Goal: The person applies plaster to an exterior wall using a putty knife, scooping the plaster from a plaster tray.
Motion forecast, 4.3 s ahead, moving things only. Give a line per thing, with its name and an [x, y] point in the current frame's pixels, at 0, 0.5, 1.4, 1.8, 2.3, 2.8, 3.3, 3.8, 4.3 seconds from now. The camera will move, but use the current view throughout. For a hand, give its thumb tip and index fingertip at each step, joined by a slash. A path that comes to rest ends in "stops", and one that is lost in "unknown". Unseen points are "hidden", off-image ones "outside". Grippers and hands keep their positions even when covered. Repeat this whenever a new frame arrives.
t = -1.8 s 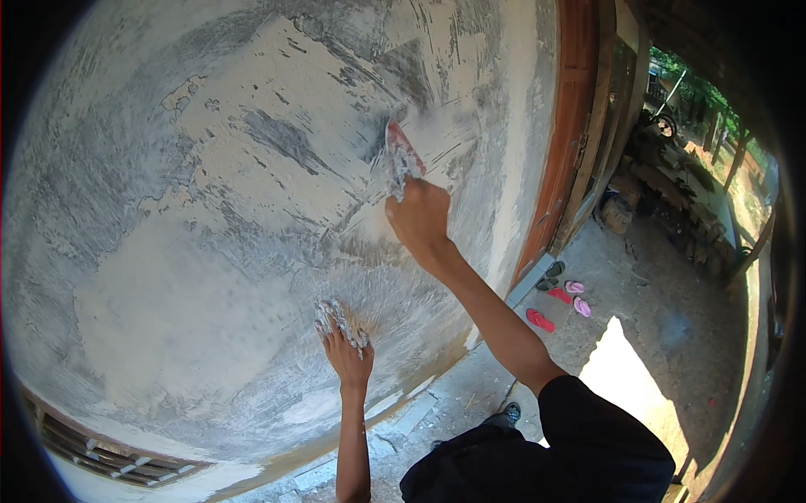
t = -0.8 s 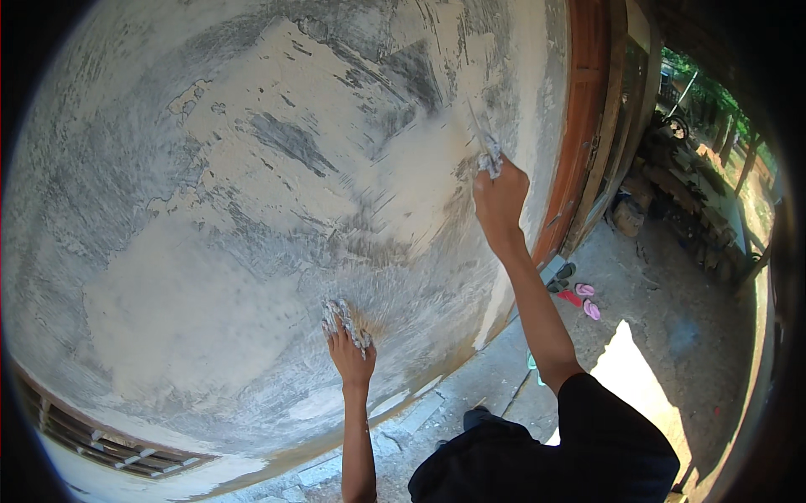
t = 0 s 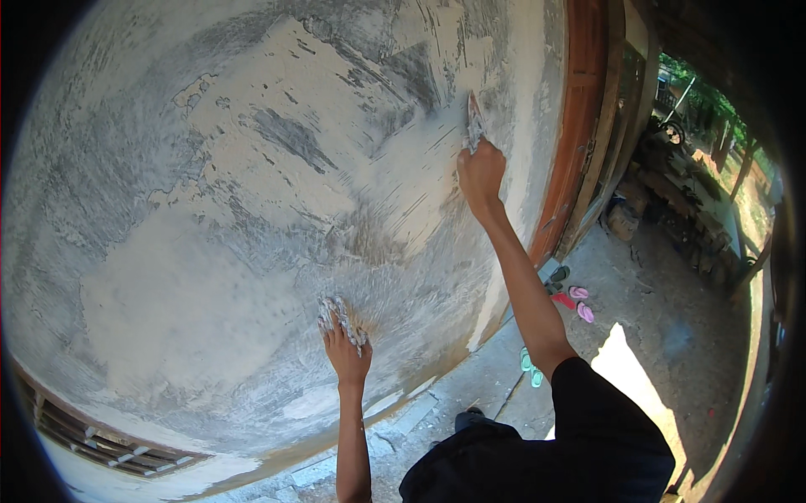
red plaster-covered putty knife: [474, 123] [373, 250] [500, 131] [351, 265] [450, 171] [509, 139] [387, 222] [318, 220] [442, 147]
right hand: [464, 156]/[470, 155] [404, 263]/[407, 256] [491, 162]/[492, 157] [365, 300]/[370, 290] [442, 209]/[450, 204] [499, 173]/[500, 169] [403, 245]/[402, 228] [321, 261]/[327, 252] [427, 187]/[436, 181]

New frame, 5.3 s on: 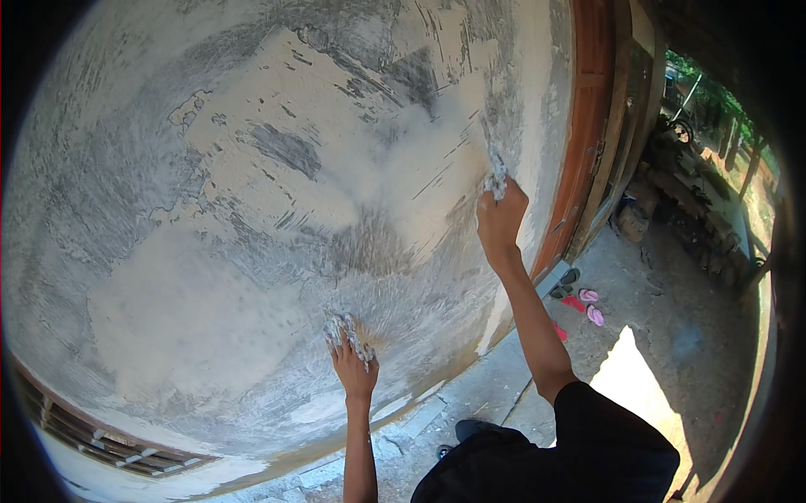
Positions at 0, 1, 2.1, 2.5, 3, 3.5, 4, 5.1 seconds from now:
red plaster-covered putty knife: [494, 167] [390, 228] [432, 181] [445, 239] [340, 302] [348, 272] [466, 168] [507, 136]
left hand: [369, 356]/[359, 328] [371, 358]/[356, 333] [367, 369]/[359, 343] [365, 370]/[359, 343] [367, 378]/[359, 351] stops
right hand: [473, 202]/[473, 197] [394, 272]/[400, 265] [430, 214]/[435, 210] [441, 269]/[443, 264] [341, 339]/[349, 335] [334, 313]/[342, 310] [457, 200]/[464, 200] [490, 164]/[495, 167]

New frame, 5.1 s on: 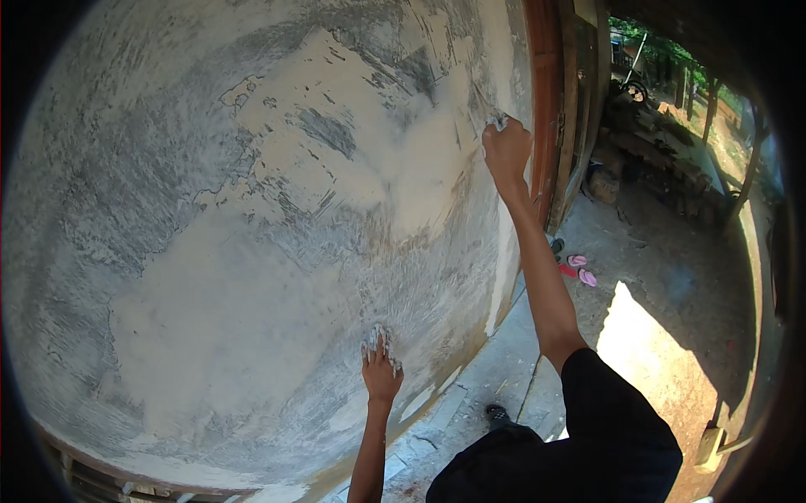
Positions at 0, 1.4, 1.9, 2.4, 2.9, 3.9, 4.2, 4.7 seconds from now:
red plaster-covered putty knife: [490, 112] [360, 224] [342, 258] [346, 270] [344, 124] [275, 134] [337, 266] [295, 193]
right hand: [481, 135]/[484, 139] [354, 269]/[359, 259] [353, 296]/[354, 286] [358, 308]/[357, 294] [353, 171]/[359, 156] [307, 187]/[308, 173] [360, 292]/[351, 285] [326, 227]/[321, 221]

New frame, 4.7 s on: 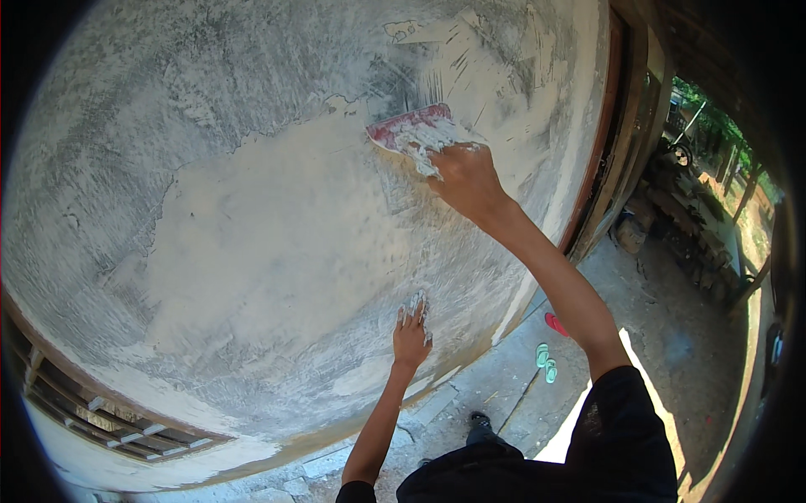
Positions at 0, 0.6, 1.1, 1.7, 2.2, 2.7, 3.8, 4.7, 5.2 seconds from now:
red plaster-covered putty knife: [416, 133] [432, 174] [458, 132] [422, 158] [423, 121] [428, 240] [444, 230] [404, 200] [408, 246]
left hand: [429, 338]/[421, 311] [437, 335]/[430, 311] [443, 326]/[429, 301] [458, 306]/[436, 292] [455, 299]/[433, 296] [451, 296]/[435, 281] [457, 258]/[446, 241] [418, 238]/[403, 202] [419, 248]/[406, 265]
right hand: [434, 173]/[433, 165] [428, 223]/[427, 205] [468, 192]/[473, 174] [434, 208]/[430, 203] [428, 174]/[426, 171] [454, 275]/[446, 271] [493, 174]/[491, 161] [489, 208]/[487, 193] [493, 245]/[488, 228]

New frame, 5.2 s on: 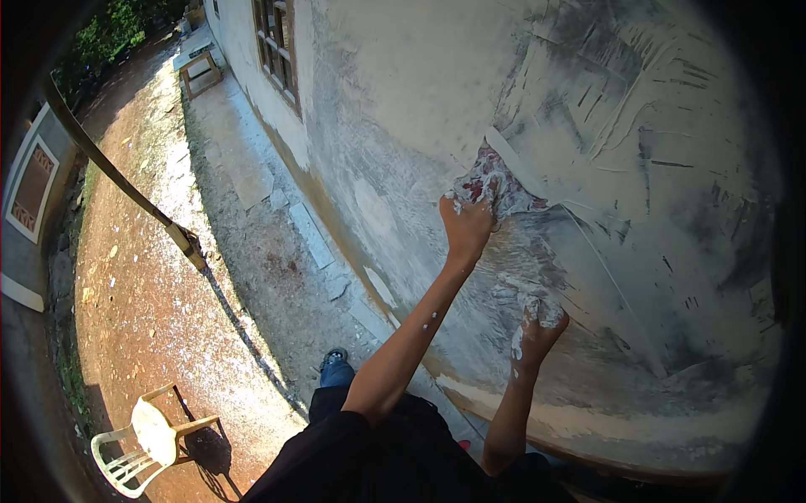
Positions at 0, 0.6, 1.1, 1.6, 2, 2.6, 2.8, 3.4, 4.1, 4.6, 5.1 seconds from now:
red plaster-covered putty knife: [497, 184] [543, 116] [493, 118] [491, 194] [606, 80] [559, 50] [541, 105] [601, 44] [516, 81] [478, 225] [554, 154]
left hand: [497, 194]/[476, 189] [533, 179]/[533, 158] [460, 169]/[489, 136] [462, 230]/[484, 207] [549, 134]/[573, 110] [518, 106]/[540, 79] [503, 154]/[526, 127] [547, 99]/[569, 71] [483, 138]/[511, 104] [454, 258]/[473, 234] [518, 209]/[537, 185]
right hand: [523, 303]/[548, 300] [527, 325]/[549, 308] [524, 320]/[545, 302] [519, 322]/[538, 304] [512, 326]/[527, 307] [504, 324]/[518, 311] [508, 325]/[523, 309] [502, 327]/[517, 311] [497, 330]/[511, 312] [514, 318]/[537, 299] [472, 326]/[490, 310]

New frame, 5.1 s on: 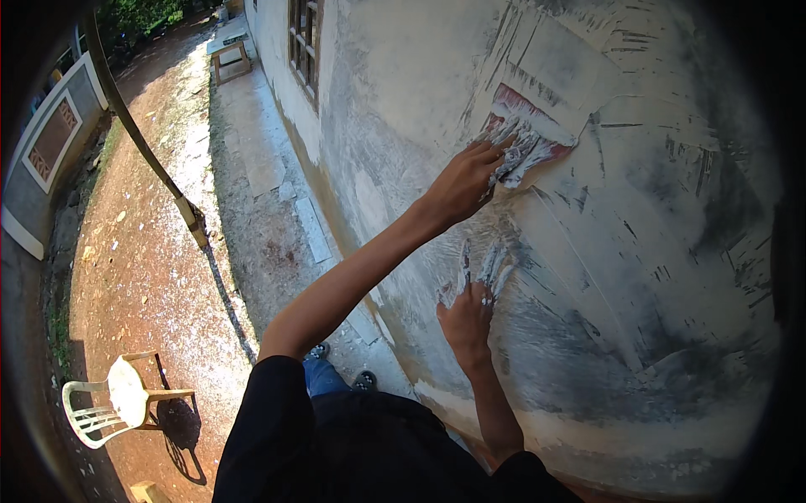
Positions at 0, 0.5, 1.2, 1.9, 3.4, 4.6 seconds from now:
red plaster-covered putty knife: [524, 136] [532, 70] [537, 95] [536, 132] [502, 168] [539, 103]
left hand: [489, 186]/[506, 163] [489, 130]/[509, 97] [486, 143]/[512, 112] [505, 190]/[519, 165] [477, 213]/[497, 183] [498, 153]/[512, 129]
right hand: [442, 306]/[461, 292] [426, 316]/[444, 302] [423, 312]/[444, 301] [425, 313]/[444, 295] [419, 315]/[430, 302] [433, 270]/[459, 253]

